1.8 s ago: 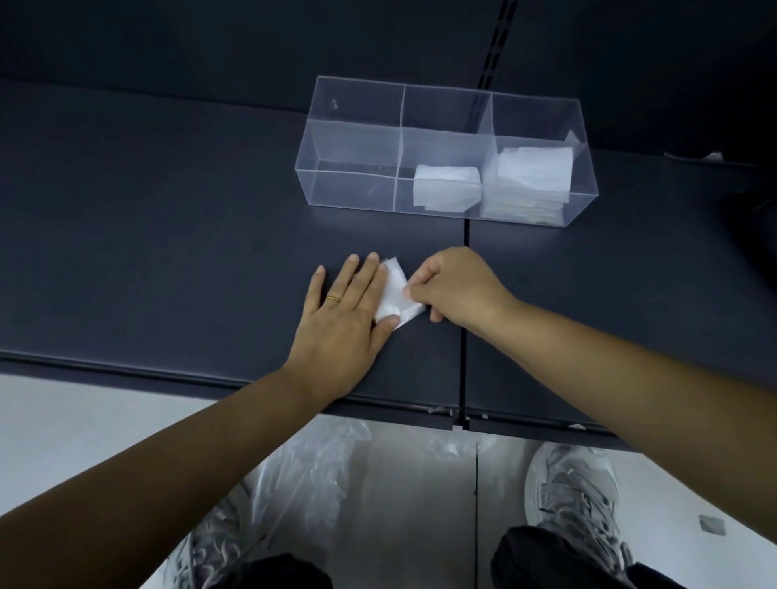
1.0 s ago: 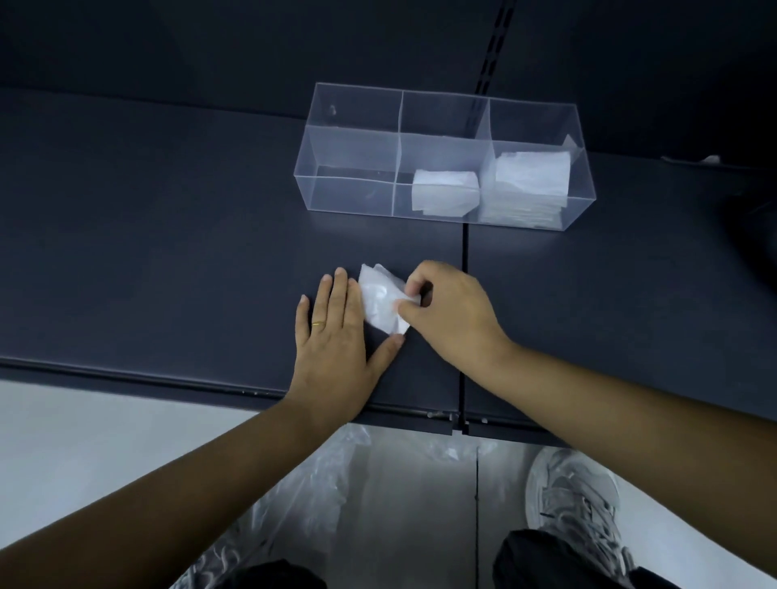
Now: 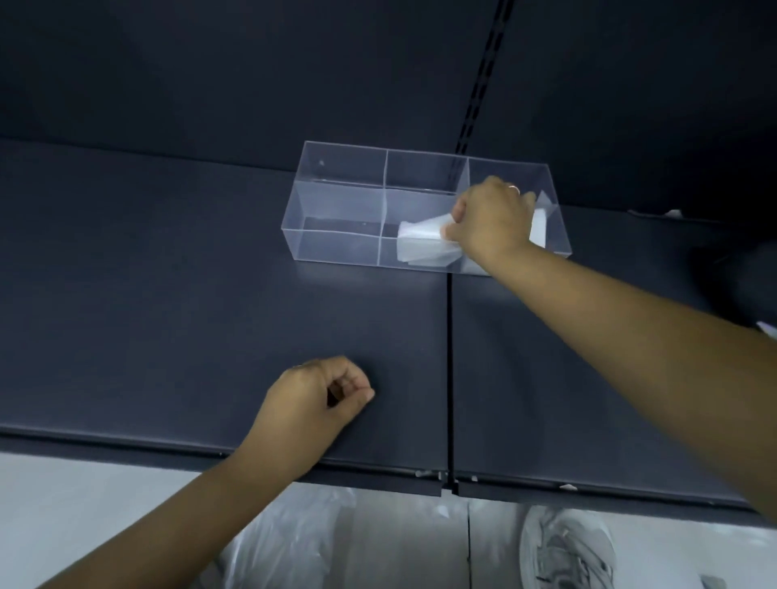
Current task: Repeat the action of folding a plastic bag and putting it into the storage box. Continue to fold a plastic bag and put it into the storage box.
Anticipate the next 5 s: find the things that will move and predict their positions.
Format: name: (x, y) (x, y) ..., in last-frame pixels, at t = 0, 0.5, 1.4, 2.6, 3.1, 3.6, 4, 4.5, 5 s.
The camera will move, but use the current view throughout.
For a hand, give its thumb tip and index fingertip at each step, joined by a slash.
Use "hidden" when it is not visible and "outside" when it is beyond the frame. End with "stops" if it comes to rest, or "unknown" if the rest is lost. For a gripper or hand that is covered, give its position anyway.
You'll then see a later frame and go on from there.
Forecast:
translucent plastic bag: (289, 539) (289, 539) (289, 539) (368, 410) (430, 400) (363, 447) (351, 437) (420, 405) (379, 412)
left hand: (368, 392)/(365, 399) (349, 397)/(349, 378) (270, 425)/(278, 376) (414, 449)/(404, 365) (308, 376)/(309, 401) (368, 306)/(365, 326) (328, 302)/(320, 335) (309, 334)/(301, 362) (322, 298)/(319, 326)
right hand: (452, 223)/(454, 214) (407, 233)/(441, 255) outside/(305, 581) (406, 399)/(419, 397) (519, 284)/(523, 302) (447, 380)/(452, 380) (423, 385)/(413, 360) (487, 265)/(491, 287) (449, 292)/(463, 307)

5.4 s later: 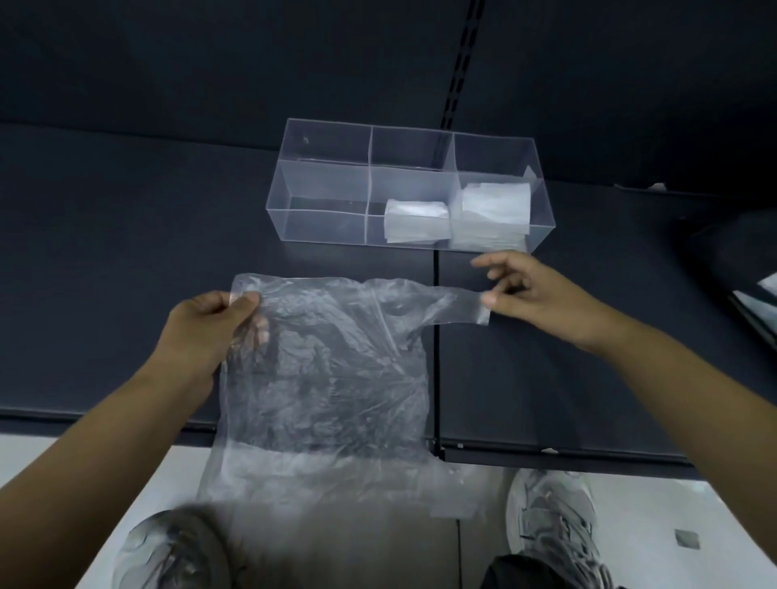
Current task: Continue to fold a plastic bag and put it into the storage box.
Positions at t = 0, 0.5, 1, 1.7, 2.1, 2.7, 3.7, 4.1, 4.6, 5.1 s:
translucent plastic bag: (334, 383) (346, 373) (336, 375) (348, 359) (364, 350) (388, 348) (376, 351) (350, 355) (352, 359) (341, 370)
left hand: (255, 291)/(258, 316) (255, 281)/(257, 306) (193, 332)/(198, 351) (220, 425)/(233, 429) (250, 410)/(260, 428) (292, 421)/(297, 457) (335, 400)/(306, 336) (332, 346)/(311, 291) (302, 488)/(311, 406) (274, 453)/(299, 441)
right hand: (479, 299)/(469, 270) (501, 274)/(507, 266) (483, 457)/(479, 432) (526, 422)/(545, 448) (521, 387)/(539, 392) (568, 392)/(606, 417) (567, 391)/(598, 347) (365, 328)/(375, 275) (420, 445)/(426, 355) (450, 426)/(446, 426)

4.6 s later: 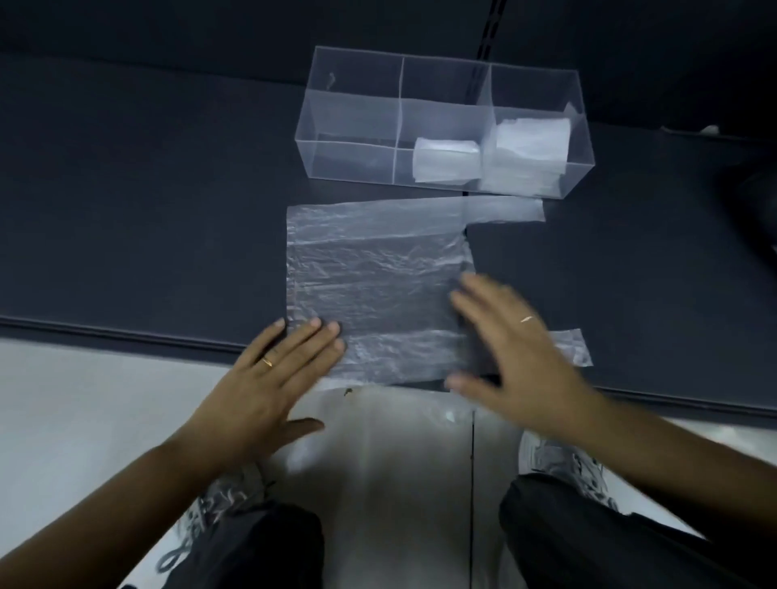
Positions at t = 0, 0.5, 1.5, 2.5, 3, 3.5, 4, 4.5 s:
translucent plastic bag: (379, 291) (369, 297) (380, 274) (381, 282) (393, 271) (403, 270) (403, 264) (407, 264)
left hand: (329, 410)/(337, 336) (309, 363)/(331, 354) (276, 219)/(265, 227) (321, 304)/(275, 245) (408, 343)/(390, 275) (376, 320)/(384, 299) (267, 263)/(277, 271) (408, 329)/(380, 268)
right hand: (444, 371)/(452, 290) (473, 359)/(469, 359) (511, 237)/(532, 260) (467, 275)/(475, 221) (475, 300)/(478, 308) (422, 321)/(413, 288) (463, 248)/(468, 252) (417, 258)/(416, 214)

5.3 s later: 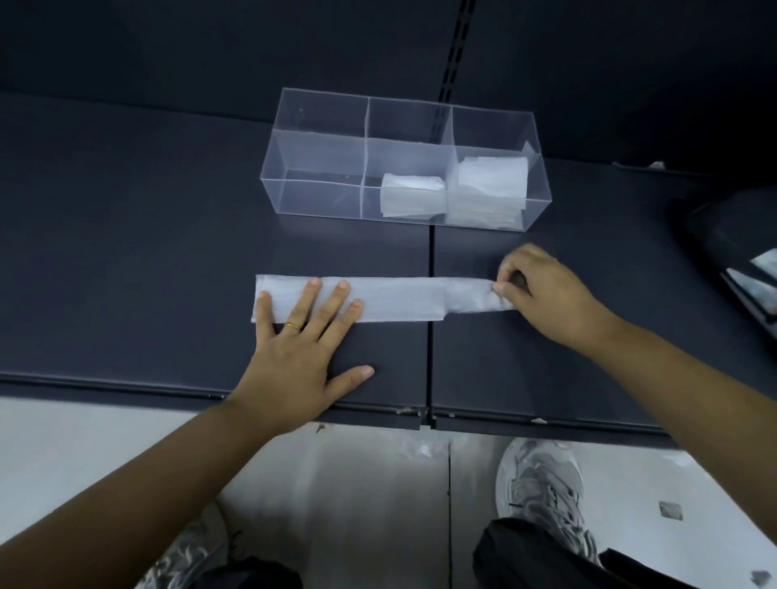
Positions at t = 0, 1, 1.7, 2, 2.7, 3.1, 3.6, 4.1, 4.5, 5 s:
translucent plastic bag: (386, 298) (382, 311) (375, 322) (377, 315) (364, 307) (372, 300) (376, 302) (374, 301) (373, 328) (409, 161)
left hand: (370, 362)/(354, 306) (388, 293)/(415, 292) (441, 415)/(422, 339) (402, 357)/(409, 329) (322, 289)/(336, 292) (373, 323)/(368, 295) (372, 325)/(351, 270) (385, 330)/(343, 266) (402, 345)/(393, 244) (352, 295)/(350, 300)
right hand: (496, 285)/(500, 290) (416, 339)/(406, 337) (421, 347)/(420, 340) (428, 322)/(421, 314) (385, 311)/(390, 312) (382, 308)/(387, 309) (379, 315)/(394, 291) (392, 299)/(402, 305) (381, 320)/(378, 304) (424, 156)/(435, 151)

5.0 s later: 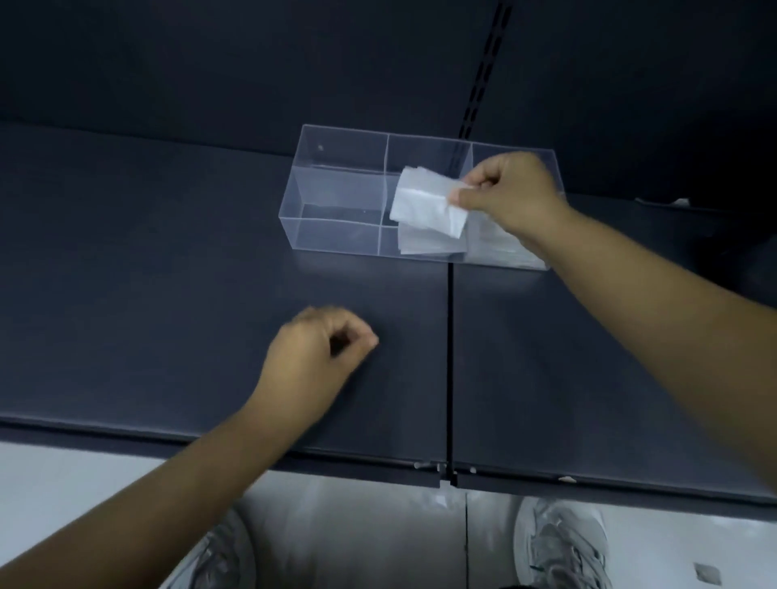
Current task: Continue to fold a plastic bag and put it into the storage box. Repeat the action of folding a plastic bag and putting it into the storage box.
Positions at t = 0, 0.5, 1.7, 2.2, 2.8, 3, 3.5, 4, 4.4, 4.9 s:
translucent plastic bag: (430, 202) (423, 210) (436, 223) stops
translucent plastic bag: hidden hidden (436, 546) (480, 329) (392, 357) (413, 365) (435, 336) (406, 332) (447, 374) (444, 385)
left hand: (369, 339)/(368, 344) (362, 376)/(371, 367) (443, 544)/(442, 457) (412, 364)/(409, 330) (318, 360)/(329, 354) (381, 366)/(391, 381) (275, 309)/(277, 346) (327, 358)/(292, 302) (327, 393)/(330, 398) (301, 316)/(332, 332)
right hand: (445, 196)/(457, 191) (420, 195)/(428, 204) (435, 490)/(426, 450) (486, 339)/(474, 341) (569, 294)/(579, 283) (383, 461)/(404, 370) (583, 284)/(581, 307) (449, 308)/(450, 275) (514, 271)/(525, 306) (529, 318)/(543, 309)

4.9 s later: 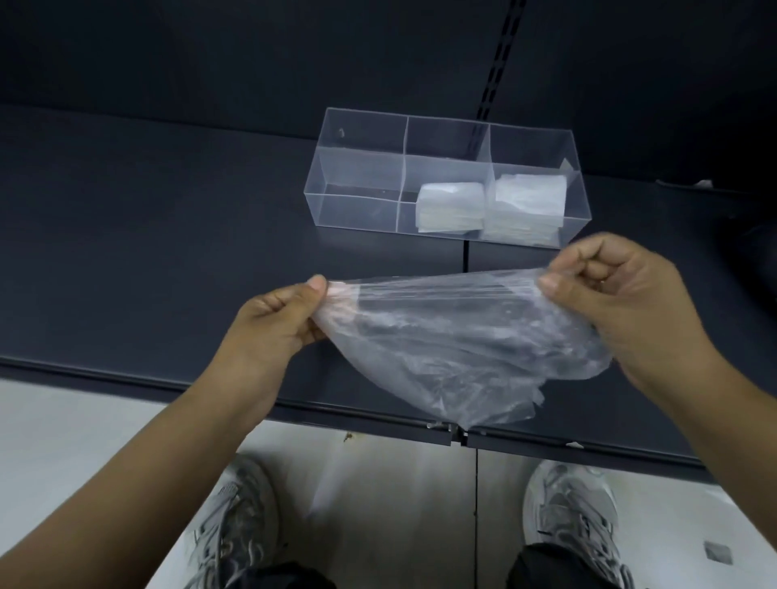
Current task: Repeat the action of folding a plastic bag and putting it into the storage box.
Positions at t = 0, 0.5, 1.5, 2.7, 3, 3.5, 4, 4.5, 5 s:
translucent plastic bag: (455, 344) (492, 365) (435, 337) (391, 360) (391, 359) (372, 339) (372, 339) (406, 327) (409, 310)
left hand: (325, 279)/(352, 295) (344, 295)/(356, 310) (393, 279)/(385, 291) (274, 276)/(281, 299) (327, 257)/(340, 285) (291, 243)/(297, 255) (292, 249)/(294, 257) (310, 231)/(319, 268) (313, 289)/(318, 307)
right hand: (538, 282)/(552, 272) (517, 299)/(507, 322) (492, 279)/(497, 278) (549, 276)/(555, 266) (546, 272)/(541, 257) (569, 251)/(565, 249) (520, 247)/(530, 255) (556, 253)/(557, 254) (565, 283)/(577, 264)

